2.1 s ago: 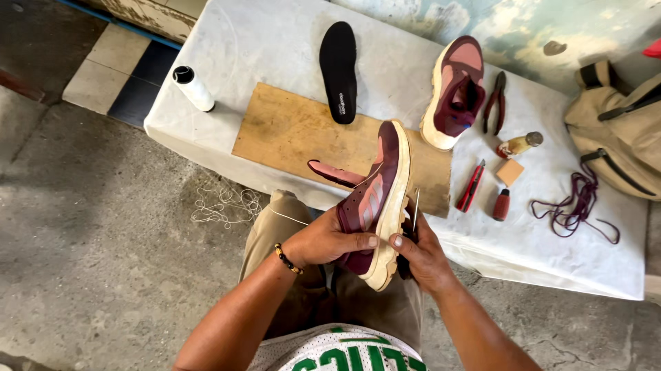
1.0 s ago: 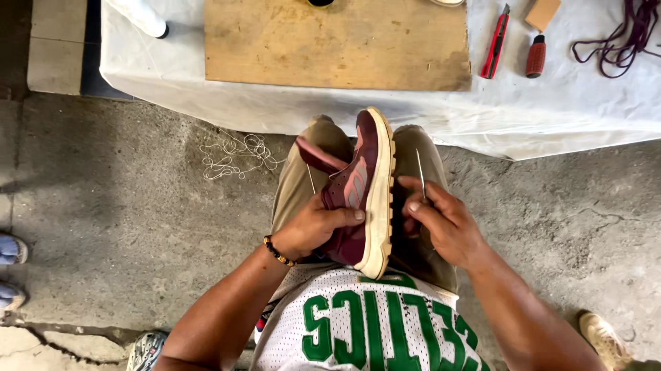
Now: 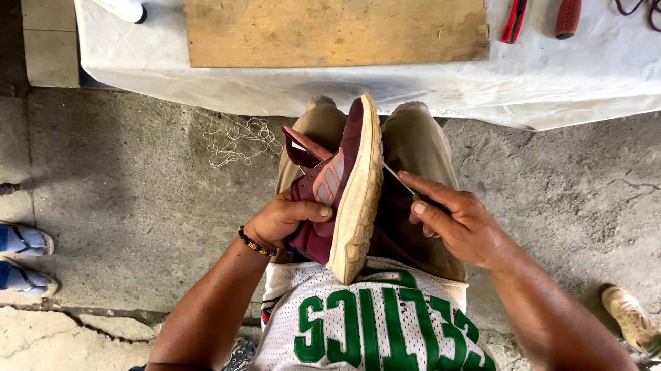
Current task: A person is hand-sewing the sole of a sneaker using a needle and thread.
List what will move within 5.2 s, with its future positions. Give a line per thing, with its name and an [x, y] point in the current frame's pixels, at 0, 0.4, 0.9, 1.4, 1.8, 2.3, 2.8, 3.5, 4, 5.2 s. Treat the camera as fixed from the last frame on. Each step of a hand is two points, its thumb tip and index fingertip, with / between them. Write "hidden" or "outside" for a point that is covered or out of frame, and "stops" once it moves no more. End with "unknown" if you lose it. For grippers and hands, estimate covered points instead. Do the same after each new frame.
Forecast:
maroon and pink sneaker: [343, 190] [344, 189] [345, 189] [351, 190] [354, 186] [353, 184] [353, 179] [351, 175] [338, 134] [353, 187]
dark-handled sewing awl: [415, 194] [423, 205] [422, 208] [422, 203] [423, 198] [422, 192] [414, 189] [407, 180] [395, 156] [393, 181]
left hand: [332, 212]/[342, 187] [333, 212]/[342, 185] [334, 211]/[343, 185] [352, 220]/[367, 185] [328, 226]/[357, 191] [350, 199]/[356, 176] [359, 202]/[361, 173] [363, 188]/[363, 166] [351, 171]/[353, 186] [325, 179]/[342, 166]
right hand: [417, 207]/[405, 181] [424, 214]/[408, 192] [421, 212]/[404, 191] [435, 218]/[409, 190] [440, 214]/[414, 191] [438, 207]/[409, 182] [429, 196]/[395, 177] [398, 188]/[380, 174] [401, 168]/[382, 101] [398, 185]/[393, 185]

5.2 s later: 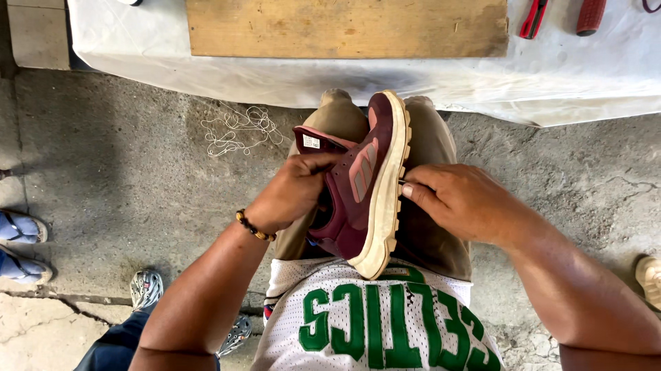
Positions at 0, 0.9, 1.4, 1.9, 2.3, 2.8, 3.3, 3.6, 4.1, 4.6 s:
dark-handled sewing awl: [407, 182] [421, 189] [512, 184] [540, 163] [526, 126] [461, 174] outside [469, 180] [562, 149] [560, 117]
white sewing thread: [242, 131] [245, 130] [246, 129] [247, 131] [252, 131] [265, 132] [252, 137] [255, 140] [251, 139] [249, 138]
left hand: [336, 178]/[353, 165] [374, 194]/[383, 182] [362, 191]/[379, 185] [359, 186]/[379, 181] [356, 215]/[369, 198] [362, 222]/[368, 187] [354, 228]/[365, 192] [363, 222]/[373, 185] [356, 224]/[367, 186] [353, 218]/[361, 180]
right hand: [412, 187]/[405, 185] [404, 192]/[431, 202] [486, 179]/[516, 209] [518, 144]/[541, 189] [513, 106]/[520, 153] [460, 155]/[460, 156] [625, 118]/[633, 128] [443, 179]/[443, 152] [529, 137]/[530, 139] [529, 117]/[530, 115]

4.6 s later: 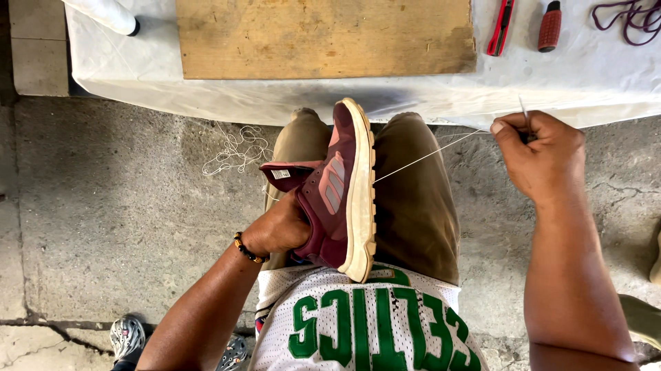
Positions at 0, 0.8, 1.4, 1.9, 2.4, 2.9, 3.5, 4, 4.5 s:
maroon and pink sneaker: [339, 193] [344, 190] [355, 163] [340, 75] [362, 167] [234, 80] [333, 180] [310, 226] [330, 157]
dark-handled sewing awl: [527, 126] [489, 130] [422, 87] [434, 192] outside [496, 143] [412, 116] [455, 100] [404, 163]
white sewing thread: [238, 151] [234, 152] [234, 153] [220, 152] [234, 155] [422, 192] [232, 139] [222, 153] [228, 157]
left hand: [339, 226]/[346, 190] [336, 236]/[346, 180] [348, 216]/[351, 157] [350, 118]/[333, 70] [345, 217]/[363, 147] [247, 132]/[235, 77] [294, 237]/[335, 173] [269, 272]/[309, 221] [323, 205]/[325, 151]
right hand: [499, 127]/[500, 124] [452, 136]/[448, 136] [407, 96]/[398, 107] [403, 196]/[393, 206] [429, 42]/[429, 34] [477, 167]/[484, 174] [405, 114]/[388, 67] [437, 70]/[429, 67] [378, 158]/[363, 122]

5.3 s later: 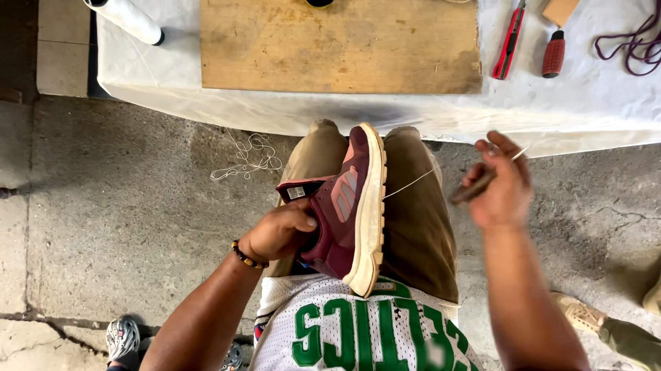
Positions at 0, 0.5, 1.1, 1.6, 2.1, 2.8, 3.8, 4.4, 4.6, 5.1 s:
maroon and pink sneaker: [349, 211] [348, 192] [349, 191] [349, 195] [353, 197] [348, 183] [352, 192] [362, 186] [363, 183] [353, 193]
dark-handled sewing awl: [478, 183] [413, 220] [421, 215] [426, 216] [431, 209] [415, 203] [396, 201] [405, 203] [423, 201] [442, 225]
left hand: [319, 226]/[338, 209] [341, 229]/[351, 206] [340, 229]/[349, 202] [345, 239]/[356, 214] [349, 219]/[359, 198] [359, 211]/[364, 189] [320, 217]/[324, 216] [359, 203]/[359, 199] [360, 197]/[358, 196] [339, 207]/[335, 207]
right hand: [488, 151]/[491, 134] [411, 227]/[394, 199] [422, 225]/[405, 205] [432, 227]/[406, 206] [436, 219]/[410, 203] [409, 209]/[385, 200] [392, 209]/[389, 206] [395, 216]/[416, 209] [394, 216]/[437, 213] [454, 201]/[433, 228]

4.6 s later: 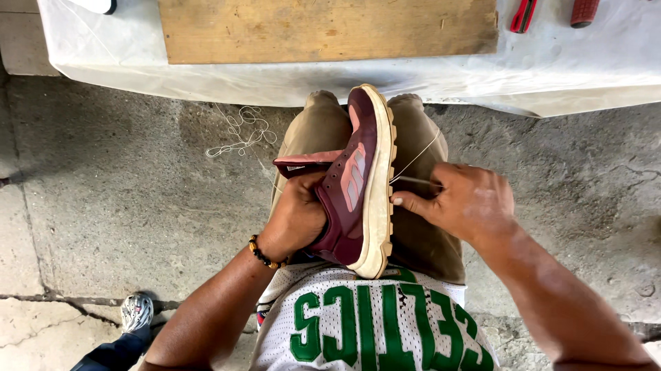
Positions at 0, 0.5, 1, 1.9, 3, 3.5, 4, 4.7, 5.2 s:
maroon and pink sneaker: [357, 185] [348, 188] [348, 201] [348, 201] [348, 201] [348, 201] [348, 201] [347, 195] [354, 192]
dark-handled sewing awl: [429, 184] [450, 211] [417, 187] [438, 191] [532, 195] hidden hidden [419, 181] [476, 184]
white sewing thread: [244, 133] [244, 134] [247, 133] [247, 135] [392, 117] [389, 114] [429, 103] [412, 172] [430, 177]
left hand: [358, 187]/[356, 186] [335, 195]/[332, 193] [290, 198]/[275, 221] [297, 191]/[285, 213] [382, 108]/[388, 105] [379, 118]/[383, 118] [450, 137]/[443, 151] [331, 207]/[326, 199] [333, 211]/[332, 200]
right hand: [396, 203]/[444, 197] [463, 184]/[440, 214] [420, 188]/[409, 183] [438, 200]/[420, 199] [526, 162]/[516, 175] unknown

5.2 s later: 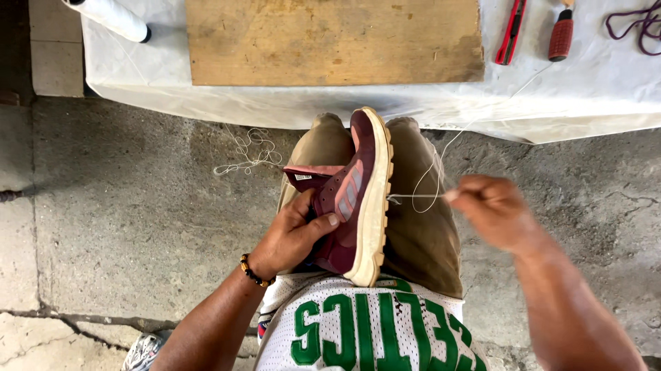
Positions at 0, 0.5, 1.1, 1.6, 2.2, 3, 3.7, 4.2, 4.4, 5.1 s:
maroon and pink sneaker: [354, 200] [350, 197] [353, 196] [343, 198] [350, 199] [341, 197] [345, 196] [351, 195] [350, 194] [344, 197]
dark-handled sewing awl: [467, 196] [419, 199] [440, 197] [394, 206] [436, 198] [424, 223] [425, 222] [427, 217] [423, 212] [407, 213]
white sewing thread: [426, 191] [428, 165] [424, 180] [419, 182] [413, 185] [432, 182] stops
left hand: [335, 217]/[334, 208] [351, 226]/[315, 234] [301, 219]/[305, 214] [309, 218]/[306, 219] [270, 182]/[269, 180] [341, 225]/[348, 199] [344, 234]/[351, 203] [354, 233]/[359, 209] [353, 231]/[358, 210] [348, 232]/[354, 200]
right hand: [458, 187]/[474, 214] [407, 198]/[398, 159] [433, 190]/[429, 172] [369, 217]/[399, 220] [422, 183]/[424, 163] [426, 233]/[410, 211] [434, 234]/[410, 212] [441, 227]/[411, 211] [428, 221]/[402, 208] [402, 218]/[379, 209]

